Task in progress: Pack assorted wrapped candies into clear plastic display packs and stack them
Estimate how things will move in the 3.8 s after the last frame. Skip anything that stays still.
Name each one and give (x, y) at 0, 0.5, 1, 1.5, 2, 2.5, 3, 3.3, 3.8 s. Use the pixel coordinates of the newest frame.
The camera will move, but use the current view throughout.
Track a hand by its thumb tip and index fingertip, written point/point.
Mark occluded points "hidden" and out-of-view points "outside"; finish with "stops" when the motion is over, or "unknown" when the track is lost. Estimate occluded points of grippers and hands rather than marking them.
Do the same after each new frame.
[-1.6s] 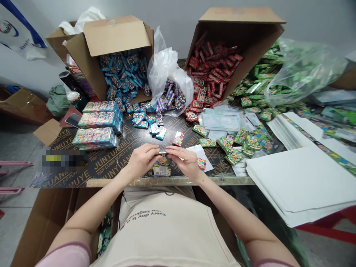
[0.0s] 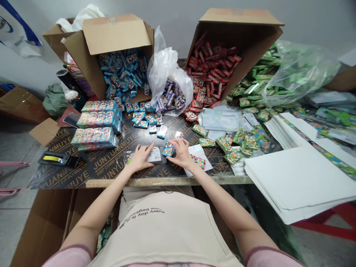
red wrapped candy: (179, 136) (179, 136) (179, 138) (167, 153) (164, 154) hidden hidden hidden hidden
left hand: (153, 165)/(154, 144) (152, 165)/(153, 141) (152, 165)/(152, 143) (152, 165)/(154, 142) (151, 164)/(152, 140) (153, 165)/(154, 144) (157, 165)/(154, 146) (157, 167)/(155, 147) (156, 138)/(157, 143)
right hand: (168, 156)/(167, 142) (164, 166)/(164, 144) (174, 146)/(176, 129) (165, 161)/(163, 143) (166, 160)/(163, 141) (163, 119)/(167, 106) unknown

